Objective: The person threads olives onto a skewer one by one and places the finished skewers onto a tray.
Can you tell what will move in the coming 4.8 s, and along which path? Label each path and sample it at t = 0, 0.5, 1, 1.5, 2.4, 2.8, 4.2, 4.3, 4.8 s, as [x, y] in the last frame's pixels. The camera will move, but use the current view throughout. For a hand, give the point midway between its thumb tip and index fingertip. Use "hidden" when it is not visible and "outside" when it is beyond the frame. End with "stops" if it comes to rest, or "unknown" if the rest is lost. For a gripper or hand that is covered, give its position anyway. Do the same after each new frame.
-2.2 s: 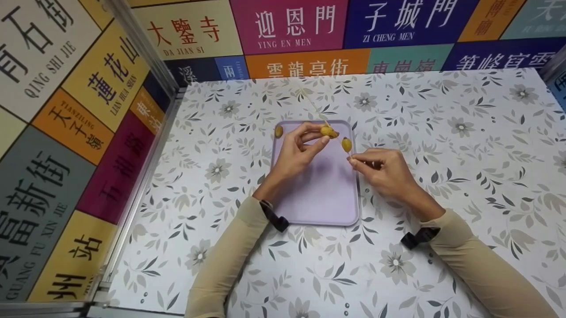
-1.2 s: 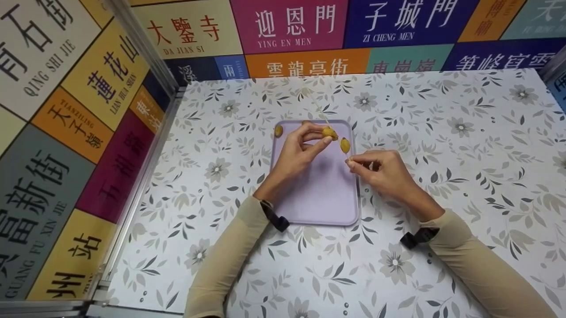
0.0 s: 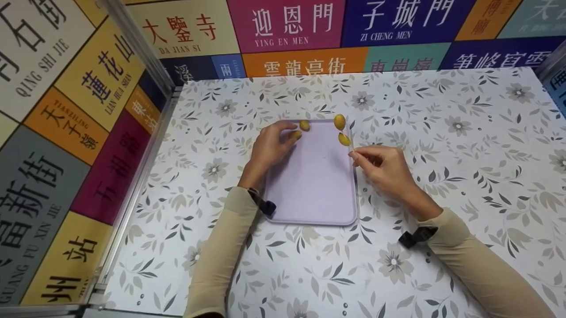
thin wooden skewer: [339, 122] [336, 123] [333, 124] [323, 128] [308, 134] [307, 135] [311, 132] stops
yellow-green olive: [344, 140] [343, 140] [341, 142] [336, 149] [331, 157] [330, 159] [333, 157] stops
yellow-green olive: [340, 122] [339, 122] [337, 123] [330, 131] [322, 140] [321, 142] [326, 139] stops
yellow-green olive: [295, 135] [297, 139] [295, 123] [281, 111] [269, 106] [268, 105] [277, 104] stops
left hand: [302, 129] [303, 134] [303, 117] [285, 104] [272, 99] [273, 99] [285, 101] stops
right hand: [356, 152] [354, 153] [354, 154] [351, 159] stops

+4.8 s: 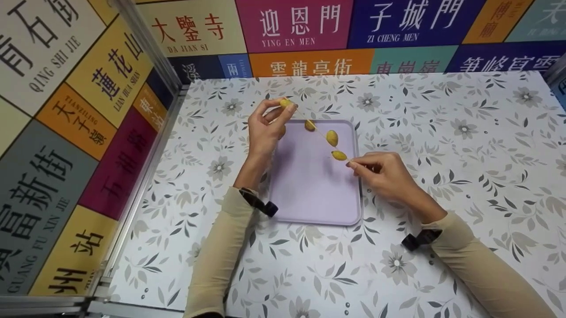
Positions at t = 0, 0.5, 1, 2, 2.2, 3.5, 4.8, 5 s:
yellow-green olive: [286, 103] [289, 104] [293, 106] [301, 110] [303, 110] [313, 115] [320, 121] [320, 121]
left hand: [295, 101] [298, 102] [302, 104] [309, 109] [312, 110] [321, 115] [328, 121] [328, 122]

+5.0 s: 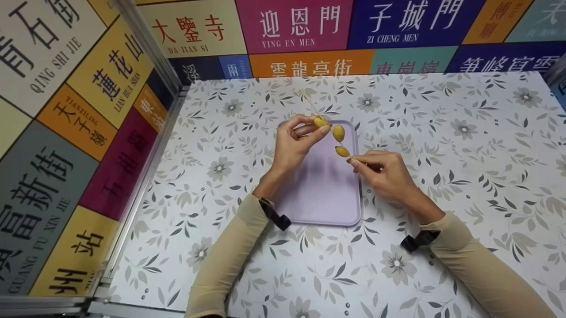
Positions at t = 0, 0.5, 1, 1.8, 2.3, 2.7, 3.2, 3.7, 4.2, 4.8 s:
thin wooden skewer: [326, 125] [326, 126] [324, 129] [335, 126] [331, 127] [330, 128] [327, 129] [313, 134] stops
yellow-green olive: [338, 133] [336, 134] [332, 136] [336, 133] [335, 135] [334, 135] [332, 137] [325, 146] stops
yellow-green olive: [320, 121] [320, 123] [318, 126] [332, 117] [327, 121] [326, 122] [324, 124] [315, 134] stops
yellow-green olive: hidden hidden hidden hidden [282, 132] [288, 131] [291, 115] [281, 108] [275, 103] [275, 104]
left hand: [328, 122] [327, 122] [328, 123] [301, 127] [291, 127] [298, 126] [300, 108] [286, 101] [280, 97] [277, 96]

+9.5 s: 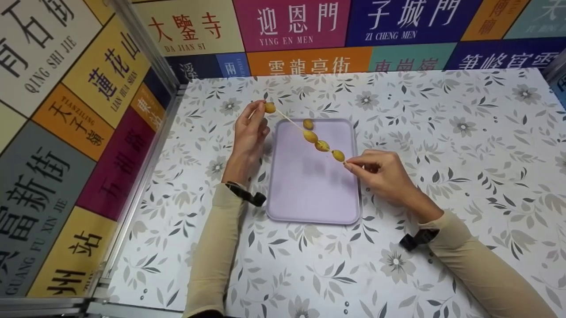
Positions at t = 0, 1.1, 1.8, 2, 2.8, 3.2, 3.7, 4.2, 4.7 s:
thin wooden skewer: [308, 135] [312, 133] [314, 132] [314, 132] [316, 131] stops
yellow-green olive: [310, 136] [315, 131] [317, 129] [318, 129] [321, 127] stops
yellow-green olive: [270, 108] [277, 104] [282, 105] [284, 106] [294, 109] [300, 111] [303, 115] [307, 117] [308, 119]
left hand: [270, 100] [279, 97] [284, 98] [287, 99] [295, 102] [302, 106] [307, 109] [311, 112] [313, 113]

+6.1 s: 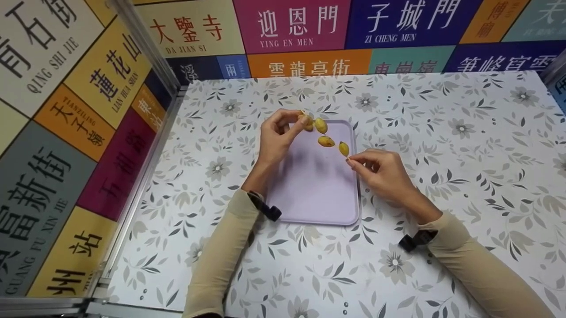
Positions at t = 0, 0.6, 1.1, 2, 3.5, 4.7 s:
yellow-green olive: [305, 119] [309, 114] [308, 116] [307, 119] [302, 126] [299, 129]
yellow-green olive: [309, 127] [309, 127] [309, 127] [309, 128] [279, 107] [266, 109]
left hand: [310, 113] [313, 114] [314, 125] [315, 125] [285, 104] [271, 103]

